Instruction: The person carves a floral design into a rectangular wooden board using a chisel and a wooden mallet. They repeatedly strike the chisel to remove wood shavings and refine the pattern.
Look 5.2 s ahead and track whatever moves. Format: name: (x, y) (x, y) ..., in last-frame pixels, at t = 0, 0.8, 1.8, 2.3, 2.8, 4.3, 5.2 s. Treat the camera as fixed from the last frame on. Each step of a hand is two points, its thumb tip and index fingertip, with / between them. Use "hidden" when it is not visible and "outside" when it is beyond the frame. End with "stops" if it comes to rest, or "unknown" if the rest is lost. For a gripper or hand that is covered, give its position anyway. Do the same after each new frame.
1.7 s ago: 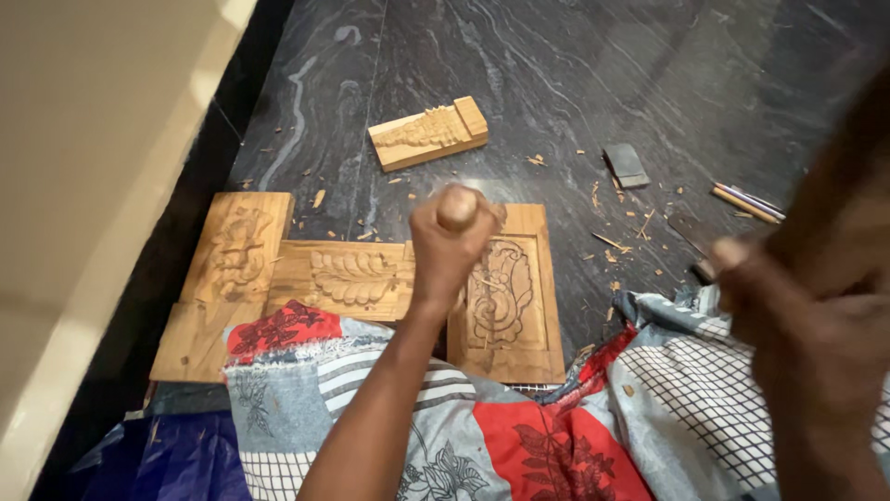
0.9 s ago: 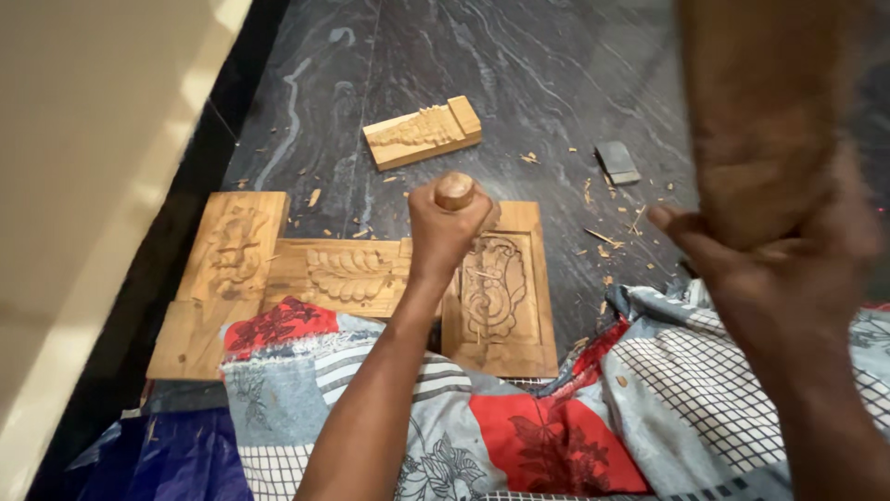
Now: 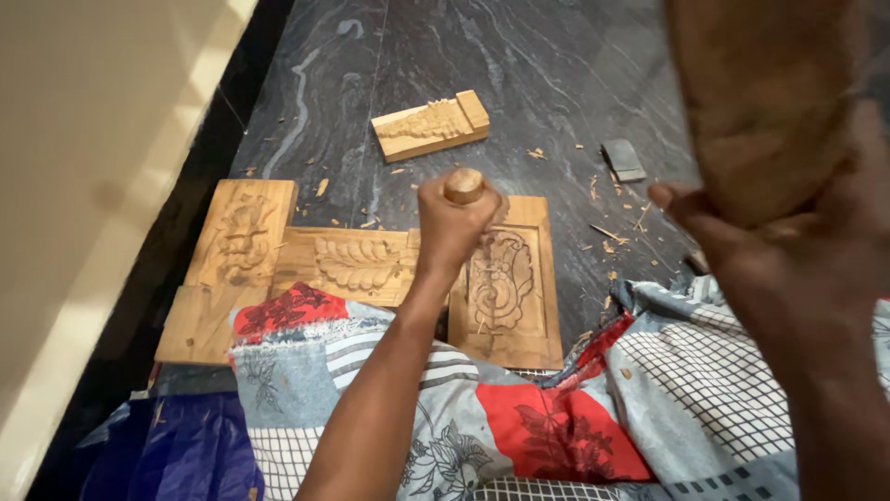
wooden-handled chisel: (463, 188) (461, 203) (478, 251) (491, 199) (632, 292) (610, 289) (652, 301)
wooden block mallet: (762, 104) (741, 121) (815, 134) (793, 251) (809, 297) (679, 283) (773, 274)
left hand: (492, 190)/(493, 195) (488, 205)/(489, 212) (510, 248)/(507, 247) (527, 197)/(503, 174) (651, 291)/(624, 280) (621, 282)/(603, 284) (649, 288)/(636, 295)
right hand: (665, 190)/(750, 127) (684, 231)/(741, 206) (682, 203)/(712, 217) (691, 331)/(739, 321) (734, 352)/(749, 354) (676, 369)/(706, 333) (691, 344)/(724, 342)

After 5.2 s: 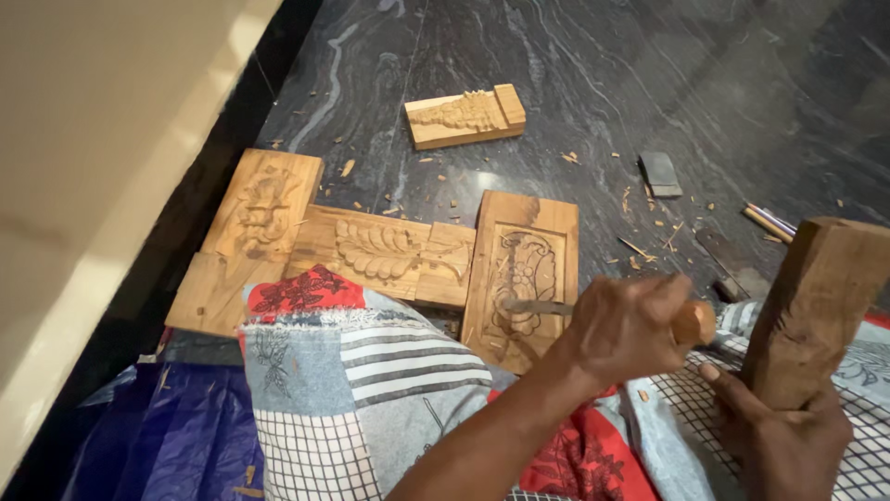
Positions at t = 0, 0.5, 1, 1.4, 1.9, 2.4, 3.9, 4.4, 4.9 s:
wooden-handled chisel: (684, 323) (656, 297) (644, 293) (630, 283) (663, 307) (647, 291) (665, 305) (644, 282) (619, 265)
wooden block mallet: (814, 309) (788, 309) (721, 285) (701, 298) (818, 297) (809, 297) (764, 290) (762, 290) (692, 269)
left hand: (682, 309)/(667, 314) (661, 288)/(645, 288) (643, 294)/(634, 288) (640, 279)/(623, 273) (657, 306)/(652, 294) (664, 284)/(631, 290) (668, 286)/(642, 289) (643, 276)/(628, 278) (637, 263)/(617, 258)
right hand: (715, 371)/(750, 373) (704, 375)/(746, 366) (709, 357)/(760, 351) (666, 369)/(714, 338) (718, 354)/(747, 367) (713, 350)/(749, 358) (688, 355)/(738, 337) (688, 355)/(738, 338) (681, 343)/(728, 325)

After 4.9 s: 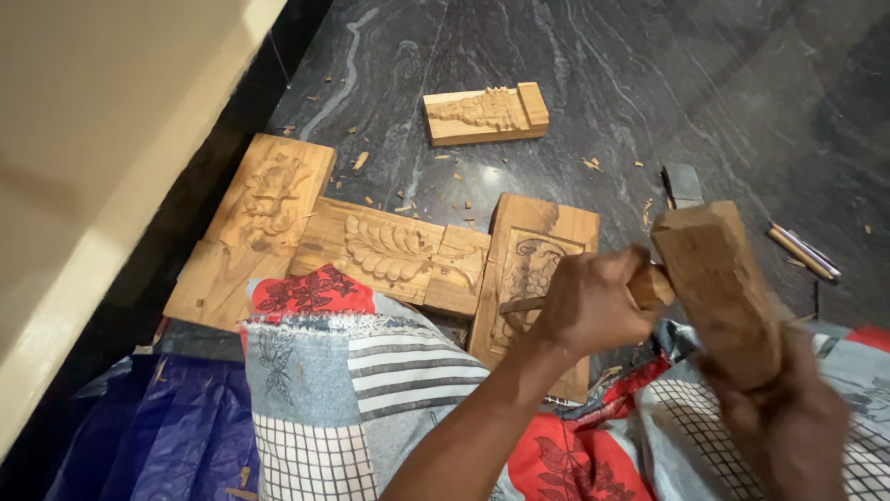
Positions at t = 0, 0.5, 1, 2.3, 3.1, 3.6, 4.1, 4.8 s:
wooden-handled chisel: (645, 287) (562, 215) (544, 216) (517, 227) (458, 200) (486, 213) (549, 249) (496, 223)
wooden block mallet: (719, 292) (799, 302) (775, 304) (797, 293) (806, 190) (841, 244) (709, 171) (829, 220)
left hand: (665, 286)/(643, 279) (587, 213)/(579, 205) (605, 215)/(600, 220) (548, 237)/(548, 227) (465, 181)/(475, 190) (529, 210)/(524, 213) (581, 253)/(573, 245) (532, 214)/(530, 218)
right hand: (704, 370)/(755, 354) (708, 367)/(753, 358) (698, 370)/(736, 362) (710, 366)/(755, 347) (701, 310)/(782, 269) (721, 333)/(779, 306) (683, 296)/(732, 249) (720, 328)/(813, 288)

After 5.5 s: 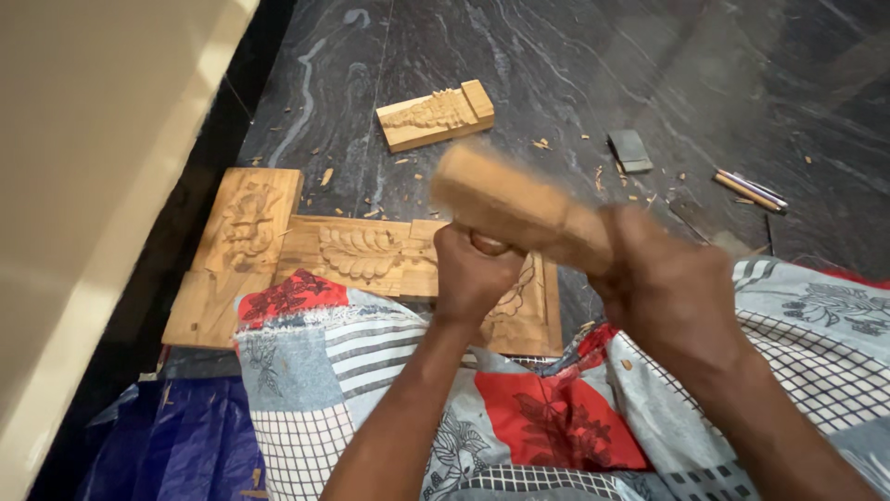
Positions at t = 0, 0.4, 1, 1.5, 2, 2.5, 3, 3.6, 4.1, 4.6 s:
wooden-handled chisel: (488, 244) (435, 204) (475, 260) (392, 190) (446, 231) (443, 233) (470, 210) (481, 245) (413, 192) (460, 217)
wooden block mallet: (521, 209) (693, 156) (510, 233) (625, 218) (687, 238) (675, 243) (630, 259) (857, 145) (718, 196) (708, 200)
left hand: (519, 228)/(507, 222) (462, 201)/(461, 201) (511, 244)/(506, 231) (427, 160)/(424, 166) (482, 227)/(477, 216) (475, 229)/(474, 222) (495, 207)/(490, 205) (510, 239)/(504, 230) (447, 179)/(443, 172) (496, 205)/(490, 206)
right hand: (589, 265)/(616, 216) (632, 265)/(693, 224) (600, 267)/(601, 219) (604, 306)/(650, 268) (638, 322)/(679, 292) (634, 327)/(674, 294) (612, 336)/(646, 303) (742, 156)/(743, 185) (637, 279)/(695, 237) (642, 284)/(692, 248)

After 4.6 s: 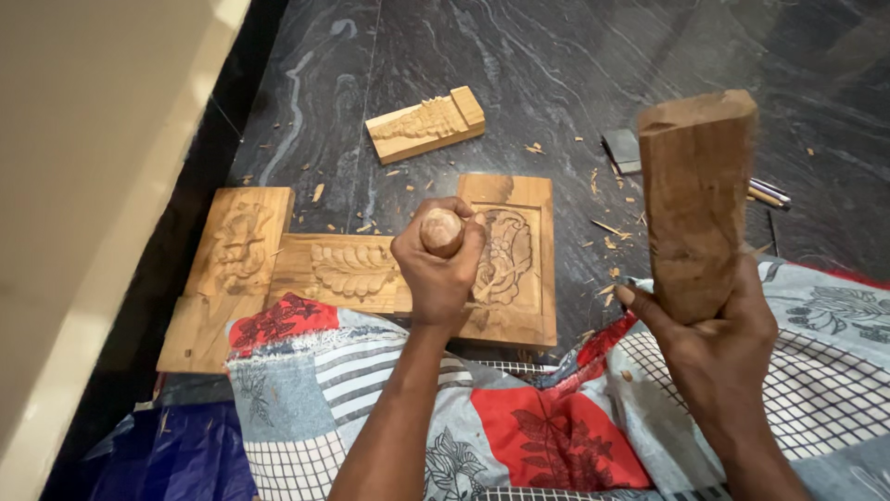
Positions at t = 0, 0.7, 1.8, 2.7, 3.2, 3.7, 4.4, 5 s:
wooden-handled chisel: (441, 232) (479, 254) (499, 249) (482, 225) (458, 215) (479, 219) (490, 222) (499, 225)
wooden block mallet: (695, 205) (533, 227) (540, 217) (843, 158) (702, 158) (717, 212) (784, 190) (796, 181)
left hand: (478, 218)/(471, 220) (515, 243)/(514, 240) (533, 241)/(520, 238) (514, 221)/(510, 213) (482, 200)/(477, 197) (509, 209)/(503, 207) (523, 213)/(515, 210) (529, 217)/(522, 208)
right hand: (632, 294)/(681, 255) (615, 277)/(613, 235) (626, 278)/(638, 232) (715, 255)/(798, 234) (673, 263)/(744, 224) (665, 295)/(732, 275) (690, 283)/(771, 273) (688, 278)/(778, 238)

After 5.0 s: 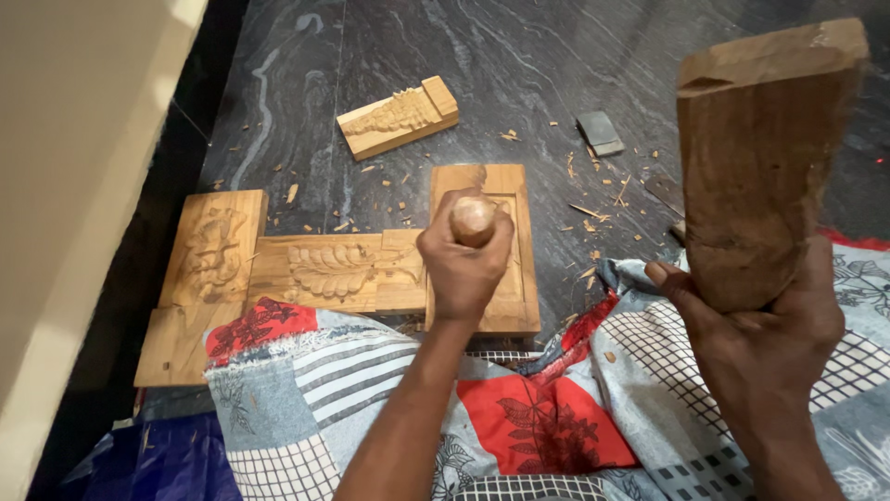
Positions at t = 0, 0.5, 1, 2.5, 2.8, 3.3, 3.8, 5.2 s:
wooden-handled chisel: (473, 221) (507, 230) (454, 218) (418, 210) (427, 211) (429, 221) (406, 215) (579, 267)
wooden block mallet: (758, 164) (867, 177) (802, 159) (773, 148) (826, 184) (613, 137) (760, 125) (764, 210)
left hand: (502, 212)/(494, 203) (534, 226)/(520, 220) (486, 206)/(481, 207) (448, 199)/(444, 197) (458, 201)/(452, 202) (455, 213)/(449, 199) (440, 208)/(436, 203) (607, 274)/(586, 224)
right hand: (660, 266)/(744, 222) (744, 211)/(768, 242) (683, 273)/(765, 239) (674, 272)/(755, 235) (718, 232)/(749, 271) (607, 250)/(669, 204) (648, 236)/(714, 213) (687, 291)/(719, 302)

